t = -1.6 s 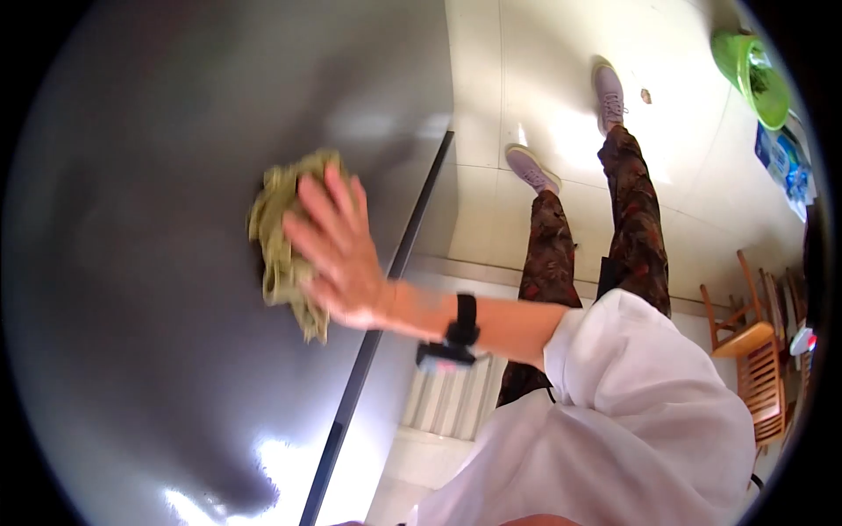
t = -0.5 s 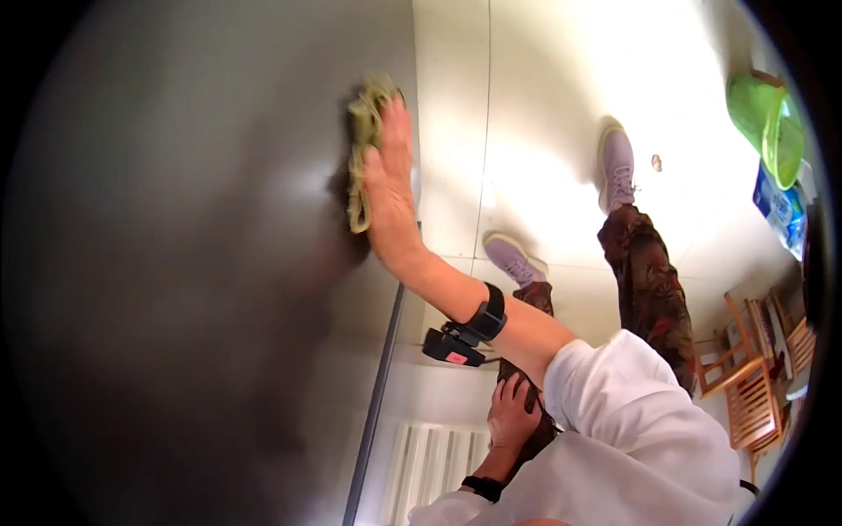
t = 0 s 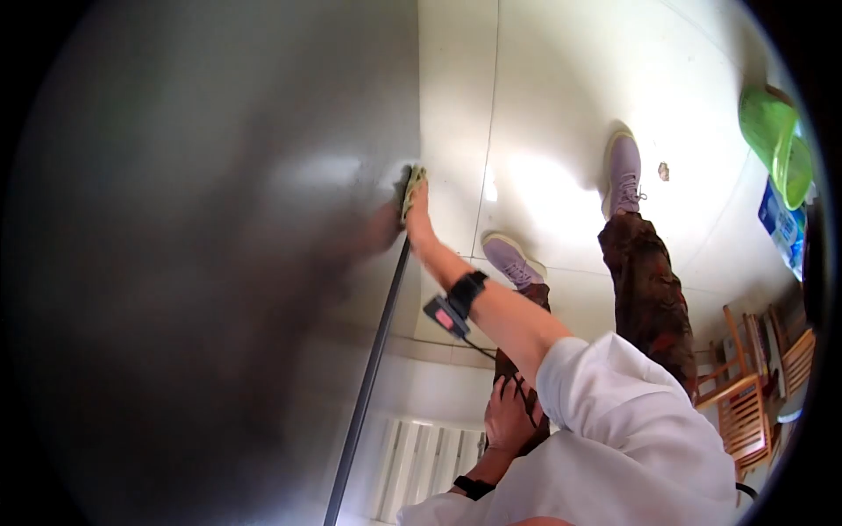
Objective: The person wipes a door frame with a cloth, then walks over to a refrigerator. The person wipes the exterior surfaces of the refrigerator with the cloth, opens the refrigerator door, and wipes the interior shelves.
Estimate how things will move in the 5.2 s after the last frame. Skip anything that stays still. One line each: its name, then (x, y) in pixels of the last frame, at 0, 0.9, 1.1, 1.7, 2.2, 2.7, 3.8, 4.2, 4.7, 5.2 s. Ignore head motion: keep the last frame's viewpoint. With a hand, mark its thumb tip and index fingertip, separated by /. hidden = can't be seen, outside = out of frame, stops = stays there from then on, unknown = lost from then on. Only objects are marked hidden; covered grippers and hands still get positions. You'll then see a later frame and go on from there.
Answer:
olive green cloth: (412, 191) (378, 263) (246, 458) outside outside hidden hidden outside hidden hidden
left hand: (539, 397)/(528, 381) (536, 400)/(528, 386) (543, 410)/(532, 393) outside outside outside outside outside outside outside
right hand: (403, 185)/(410, 164) (376, 263)/(395, 239) (258, 485)/(264, 411) outside outside unknown

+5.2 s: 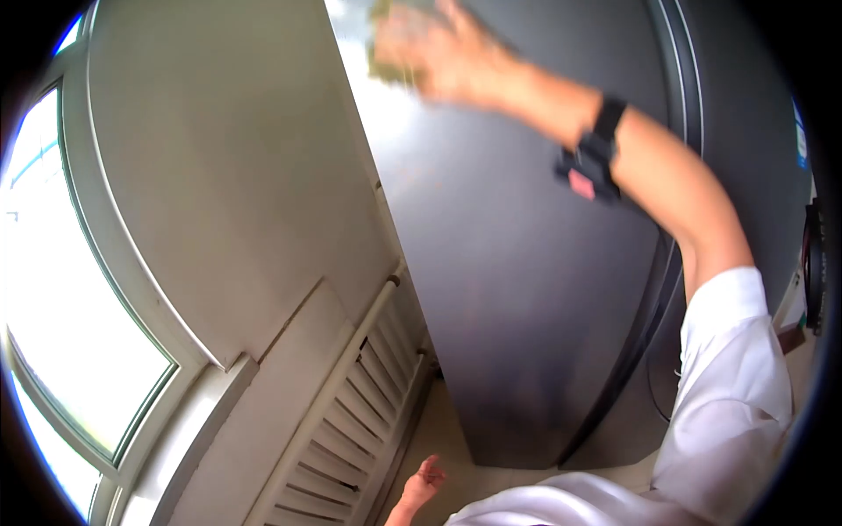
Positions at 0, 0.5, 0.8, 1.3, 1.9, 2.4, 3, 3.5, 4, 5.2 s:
olive green cloth: (400, 42) (507, 322) (588, 3) (485, 179) (399, 143) (428, 179) (404, 188) (351, 88) (414, 208) (541, 176)
left hand: (444, 479)/(437, 457) (445, 489)/(439, 470) (455, 464)/(446, 442) (474, 328)/(415, 298) (471, 325)/(417, 301) (469, 325)/(416, 304) (470, 324)/(417, 304) (470, 325)/(417, 304) (443, 273)/(410, 239) (562, 208)/(563, 179)
right hand: (426, 88)/(377, 65) (527, 328)/(496, 315) (589, 6)/outside (510, 199)/(470, 178) (426, 161)/(390, 147) (455, 203)/(421, 187) (435, 224)/(394, 192) (372, 129)/(341, 93) (435, 241)/(405, 197) (625, 324)/(648, 277)

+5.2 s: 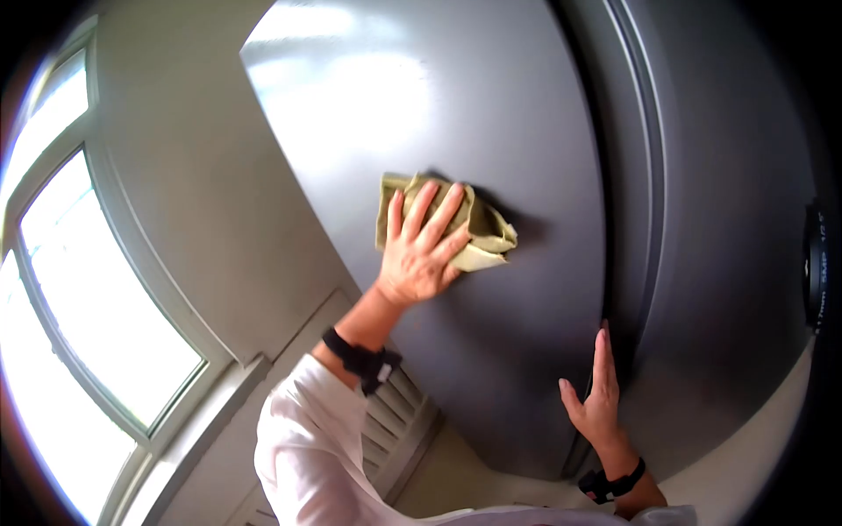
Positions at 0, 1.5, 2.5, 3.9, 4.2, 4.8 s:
olive green cloth: (442, 222) outside (392, 198) (236, 35) (478, 96) (429, 107)
left hand: (469, 256)/(474, 221) (565, 41)/outside (403, 215)/(397, 173) (260, 27)/(239, 22) (506, 126)/(496, 76) (440, 127)/(427, 97)
right hand: (568, 381)/(604, 331) (565, 386)/(604, 336) (561, 385)/(596, 337) (536, 399)/(550, 361) (545, 389)/(552, 365) (582, 398)/(589, 384)

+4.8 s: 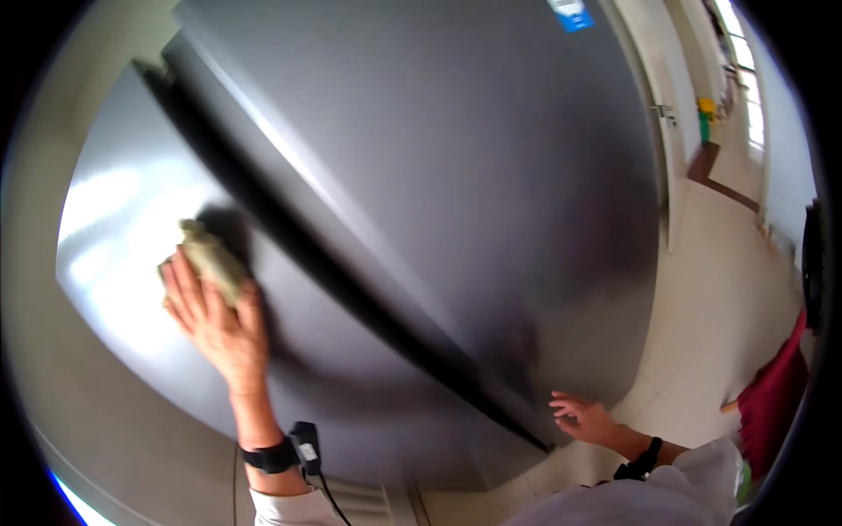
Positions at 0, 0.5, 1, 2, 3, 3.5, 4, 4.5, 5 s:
olive green cloth: (208, 263) (402, 427) (286, 408) (485, 473) (493, 418) (521, 446) (521, 446) (450, 488) (516, 460)
left hand: (234, 282)/(201, 251) (422, 435)/(420, 415) (333, 413)/(296, 385) (473, 486)/(472, 472) outside outside outside outside outside
right hand: (559, 422)/(556, 407) (533, 438)/(527, 422) (558, 473)/(553, 460) (539, 483)/(531, 460) (487, 428)/(497, 403) (520, 441)/(523, 427) (519, 448)/(531, 432) (463, 472)/(457, 473) (523, 449)/(516, 445)

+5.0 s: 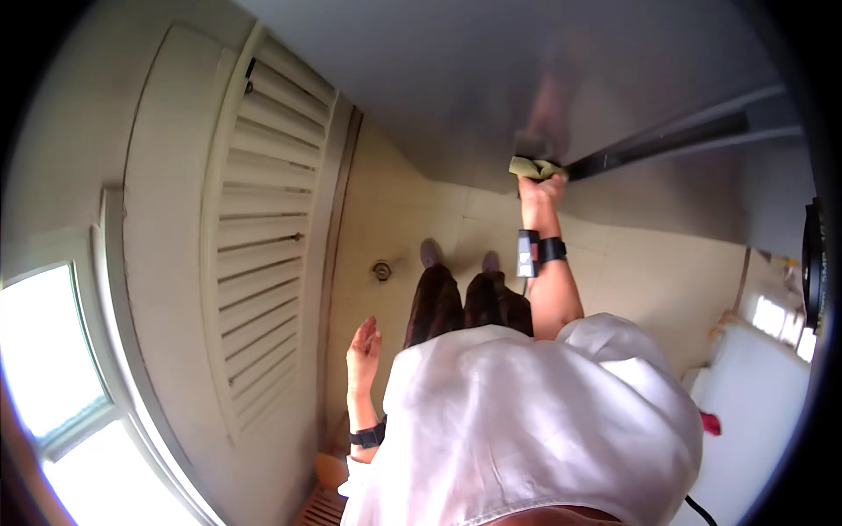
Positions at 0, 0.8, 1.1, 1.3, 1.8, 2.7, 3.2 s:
olive green cloth: (535, 168) (622, 136) (774, 371) (729, 375) (695, 334) (639, 326) (615, 306)
narrow gray refrigerator door: (500, 72) (500, 72) (500, 72) (500, 72) (500, 72) (226, 181) (158, 347)
left hand: (378, 333)/(373, 319) (374, 295)/(367, 276) (552, 202)/(546, 173) (582, 210)/(584, 200) (582, 179)/(586, 170) (517, 361)/(537, 351) (498, 390)/(438, 341)
right hand: (553, 165)/(549, 152) (668, 171)/(628, 114) (760, 382)/(782, 343) (724, 391)/(735, 359) (699, 362)/(701, 347) (661, 326)/(651, 310) (629, 332)/(615, 302)

